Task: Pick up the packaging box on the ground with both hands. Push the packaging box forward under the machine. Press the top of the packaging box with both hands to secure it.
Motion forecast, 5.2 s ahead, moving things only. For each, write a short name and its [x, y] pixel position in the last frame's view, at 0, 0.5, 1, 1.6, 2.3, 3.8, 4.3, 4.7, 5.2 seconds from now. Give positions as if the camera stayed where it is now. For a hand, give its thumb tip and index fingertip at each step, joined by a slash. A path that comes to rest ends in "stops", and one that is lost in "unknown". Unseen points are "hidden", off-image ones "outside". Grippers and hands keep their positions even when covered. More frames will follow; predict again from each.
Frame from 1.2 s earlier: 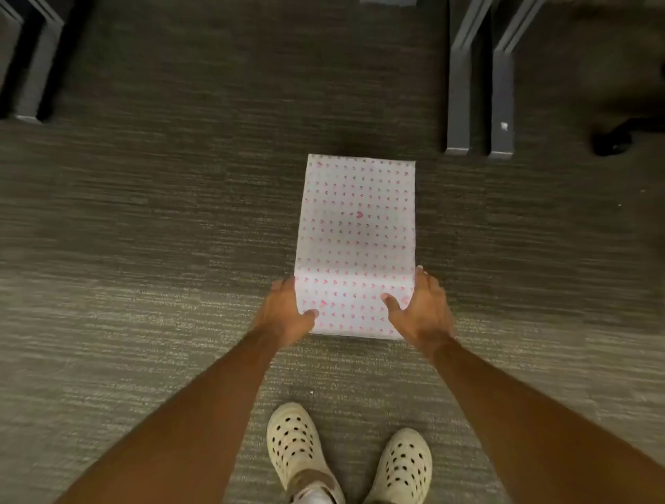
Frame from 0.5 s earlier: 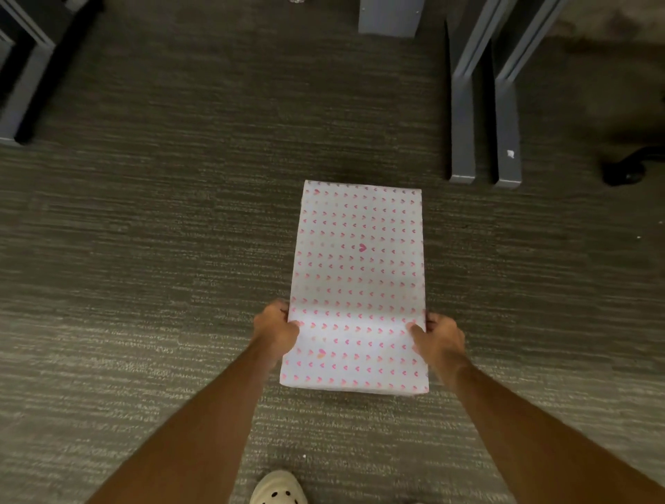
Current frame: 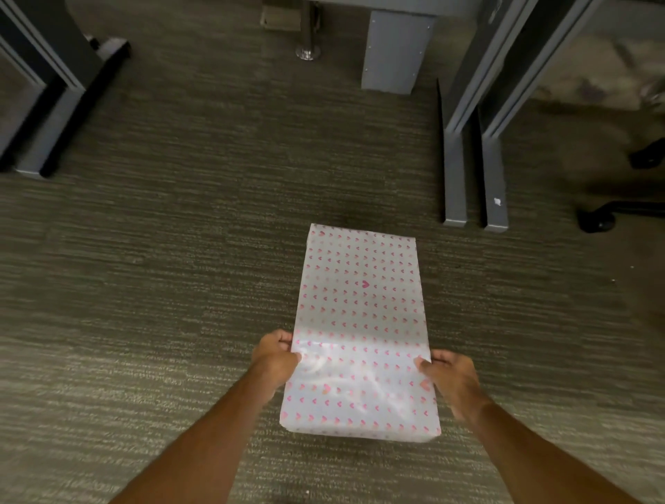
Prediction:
white box with pink hearts: [363, 326] [355, 253] [360, 189] [372, 175] [371, 150] [381, 148] stops
left hand: [296, 354]/[298, 344] [287, 271]/[287, 262] [303, 209]/[303, 204] [319, 193]/[319, 186] [323, 163]/[326, 158] [375, 143]/[358, 98] [376, 132]/[356, 79] [378, 131]/[356, 76] [369, 145]/[349, 100]
right hand: [418, 363]/[418, 359] [413, 285]/[414, 281] [408, 212]/[408, 214] [414, 194]/[413, 197] [409, 163]/[411, 166] [395, 143]/[422, 110] [385, 131]/[417, 87] [388, 129]/[422, 85] [398, 137]/[434, 98]

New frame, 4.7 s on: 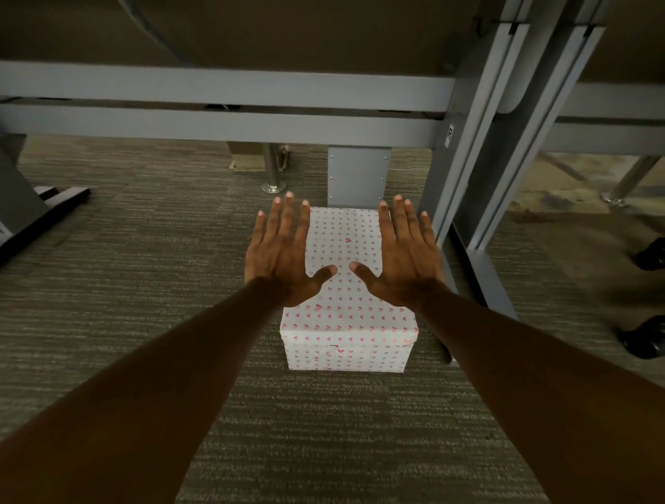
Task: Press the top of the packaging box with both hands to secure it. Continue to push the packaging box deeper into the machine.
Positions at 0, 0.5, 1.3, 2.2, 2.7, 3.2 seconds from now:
white box with pink hearts: [348, 281] [348, 281] [348, 277] [389, 269] [393, 270] [395, 272]
left hand: [337, 261]/[301, 199] [330, 278]/[300, 227] [291, 285]/[293, 284] [332, 277]/[334, 271] [338, 281]/[337, 276] [340, 283]/[337, 277]
right hand: [350, 258]/[386, 204] [367, 265]/[404, 217] [393, 285]/[400, 285] [432, 271]/[436, 273] [436, 277]/[440, 277] [439, 277]/[443, 278]

